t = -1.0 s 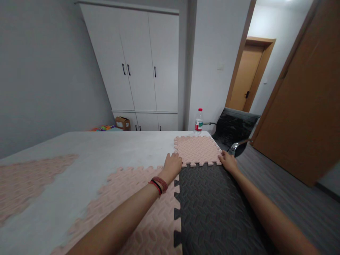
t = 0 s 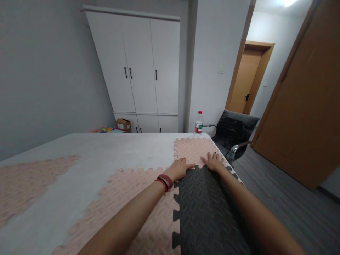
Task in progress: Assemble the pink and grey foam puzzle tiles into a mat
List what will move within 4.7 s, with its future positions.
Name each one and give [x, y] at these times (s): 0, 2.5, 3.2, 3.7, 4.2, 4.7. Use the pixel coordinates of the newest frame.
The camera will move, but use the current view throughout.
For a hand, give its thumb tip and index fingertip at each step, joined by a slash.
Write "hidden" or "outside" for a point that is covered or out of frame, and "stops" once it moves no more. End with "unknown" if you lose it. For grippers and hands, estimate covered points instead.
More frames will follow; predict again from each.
pink foam puzzle tile: [27, 184] [98, 137] [152, 154] stops
left hand: [186, 168]/[196, 164] [62, 165]/[62, 167] [118, 169]/[119, 171] [116, 170]/[117, 170] [122, 171]/[121, 168] [123, 169]/[123, 170]

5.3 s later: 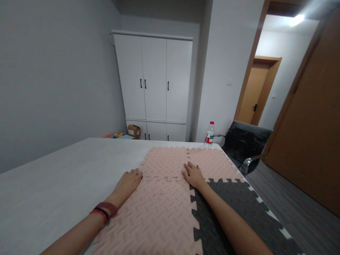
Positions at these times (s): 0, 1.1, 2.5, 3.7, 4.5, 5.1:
left hand: [140, 178]/[142, 178] [163, 175]/[157, 164] [190, 172]/[189, 162] [192, 159]/[191, 153] [192, 173]/[192, 164] [193, 179]/[192, 167]
right hand: [183, 172]/[185, 165] [229, 170]/[231, 166] [231, 173]/[236, 168] stops

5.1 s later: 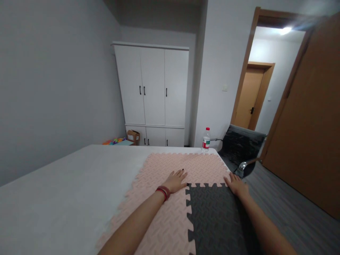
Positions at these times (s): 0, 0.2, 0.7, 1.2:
left hand: [189, 185]/[188, 174] [177, 185]/[176, 174] [153, 184]/[151, 175] [166, 186]/[151, 175]
right hand: [227, 178]/[231, 173] [219, 185]/[218, 175] [228, 197]/[232, 186] [229, 196]/[232, 186]

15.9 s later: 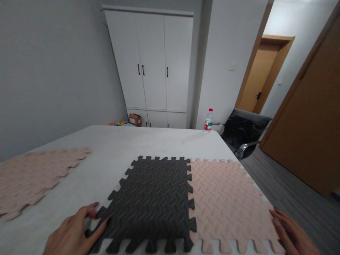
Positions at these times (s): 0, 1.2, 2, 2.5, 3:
pink foam puzzle tile: [35, 175] [35, 175] [68, 144] [81, 132] [215, 145]
right hand: [276, 227]/[272, 216] [184, 172]/[185, 162] [245, 189]/[244, 178] [246, 169]/[241, 165] [238, 145]/[236, 143]

